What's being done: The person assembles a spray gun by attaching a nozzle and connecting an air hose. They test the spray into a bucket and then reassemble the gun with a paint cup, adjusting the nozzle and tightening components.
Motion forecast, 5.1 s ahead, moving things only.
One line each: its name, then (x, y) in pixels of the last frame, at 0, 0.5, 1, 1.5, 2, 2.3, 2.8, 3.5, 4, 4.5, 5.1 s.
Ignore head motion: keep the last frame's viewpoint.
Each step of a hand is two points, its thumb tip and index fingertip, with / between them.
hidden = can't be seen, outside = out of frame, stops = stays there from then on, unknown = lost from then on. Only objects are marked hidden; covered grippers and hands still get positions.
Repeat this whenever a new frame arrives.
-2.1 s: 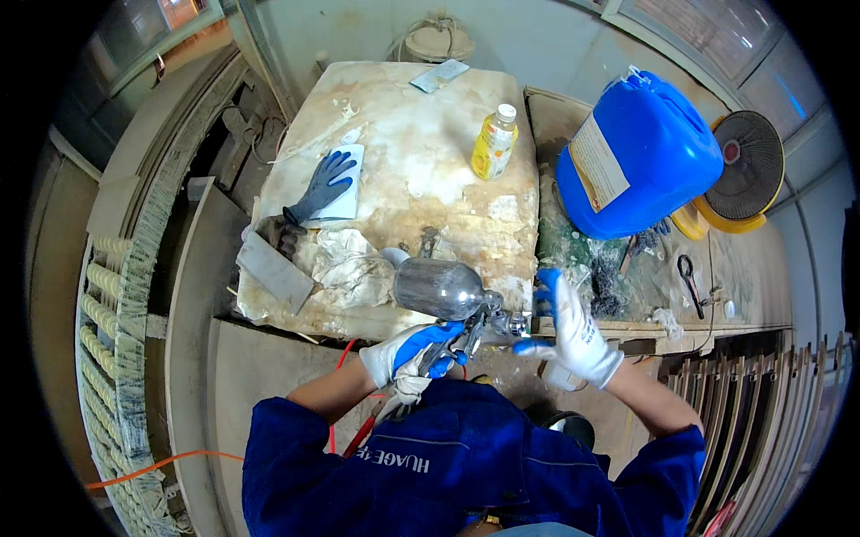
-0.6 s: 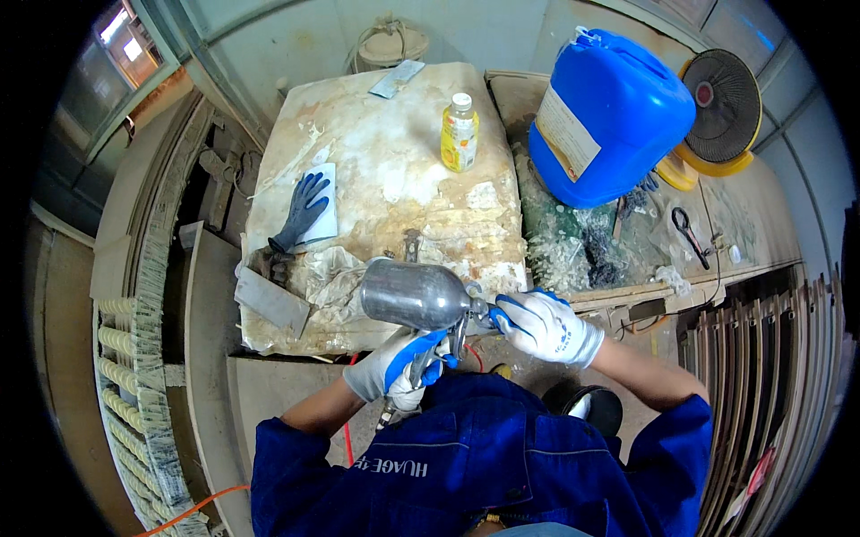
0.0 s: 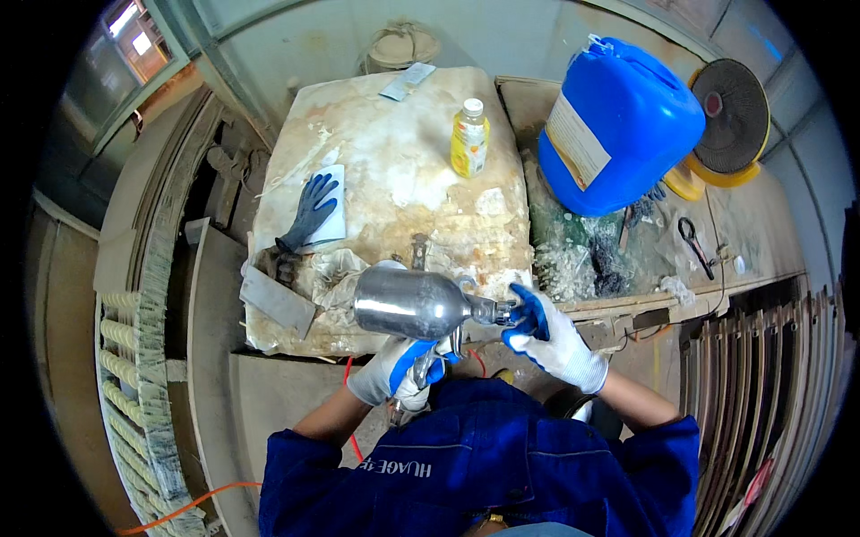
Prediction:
metal spray gun with paint cup: (427, 311) (440, 344) (433, 350) (443, 362) (440, 362) (438, 361) (439, 362) (424, 344) (434, 349) (433, 330) (453, 373)
red air hose: (356, 444) (364, 436) (360, 440) hidden hidden hidden hidden hidden (380, 422) (382, 414) (362, 365)
left hand: (435, 338)/(449, 332) (436, 348)/(462, 333) (410, 335)/(439, 331) unknown
right hand: (510, 338)/(517, 291) (515, 350)/(513, 329) (506, 370)/(517, 339) (517, 331)/(510, 363) (517, 329)/(499, 356) (507, 332)/(493, 356) (515, 319)/(500, 372) (488, 359)/(502, 328) (510, 316)/(499, 339) (510, 336)/(521, 306) (496, 380)/(488, 366)

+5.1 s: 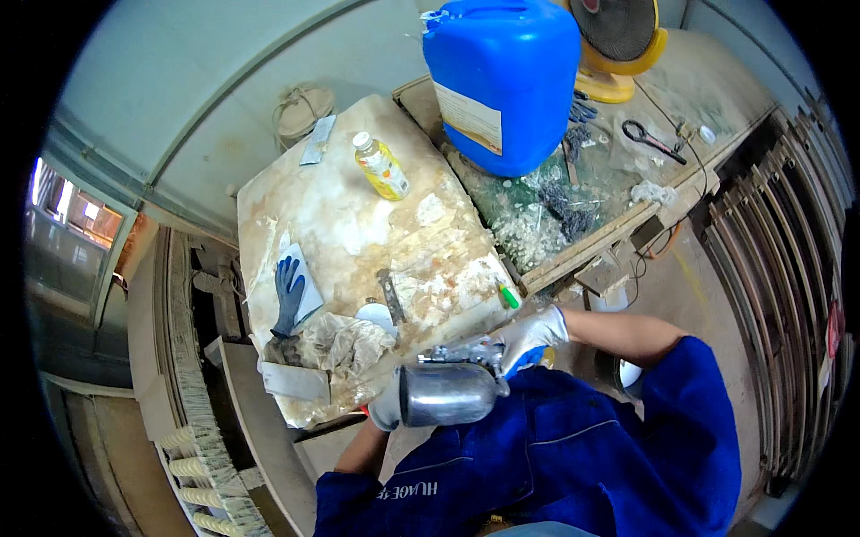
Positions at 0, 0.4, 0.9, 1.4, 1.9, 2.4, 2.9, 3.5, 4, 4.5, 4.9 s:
metal spray gun with paint cup: (450, 383) (431, 366) (403, 353) (430, 332) (517, 320) (577, 378) (632, 401) (434, 397) (375, 422) (389, 409) (384, 400)
flat metal wrench: (390, 295) (390, 295) (390, 295) (390, 295) (390, 295) (390, 295) (390, 295) (390, 295) (390, 295) (390, 290) (349, 332)
red air hose: (365, 411) (402, 455) (402, 439) (423, 431) (518, 379) (553, 408) (474, 423) (406, 480) (415, 501) (416, 484) (411, 475)
left hand: (419, 362)/(442, 358) (413, 357)/(436, 353) (412, 358)/(428, 358) (398, 332)/(426, 326) (516, 348)/(517, 335) (559, 392)/(560, 368) (597, 417)/(587, 416) (404, 403)/(428, 390) (386, 444)/(387, 422) (401, 429)/(379, 407) (396, 409)/(385, 385)
right hand: (494, 372)/(483, 361) (480, 340)/(485, 328) (478, 332)/(483, 325) (485, 288)/(492, 295) (496, 331)/(516, 280) (596, 381)/(613, 369) (664, 392)/(670, 366) (500, 295)/(496, 293) (384, 297)/(396, 278) (373, 279)/(390, 285) (320, 312)/(336, 350)

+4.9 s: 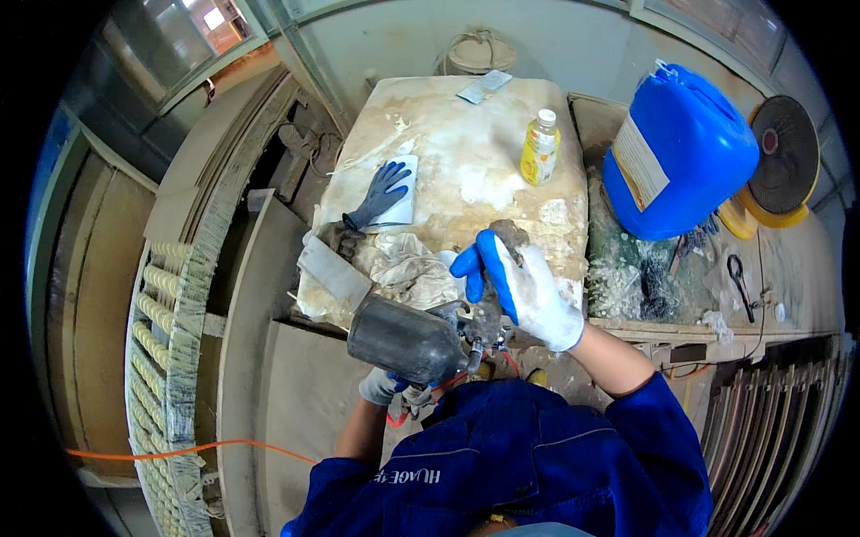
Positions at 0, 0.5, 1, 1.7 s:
metal spray gun with paint cup: (423, 341) (419, 332) (428, 328) (422, 302)
flat metal wrench: (500, 268) (502, 265) (500, 263) (551, 252)
red air hose: (396, 422) (402, 417) (407, 416) (415, 412)
left hand: (429, 356)/(433, 329) (423, 341)/(439, 322) (418, 326)/(447, 321) (414, 304)/(454, 315)
right hand: (485, 233)/(460, 273) (483, 233)/(464, 273) (480, 234)/(467, 269) (572, 214)/(544, 227)

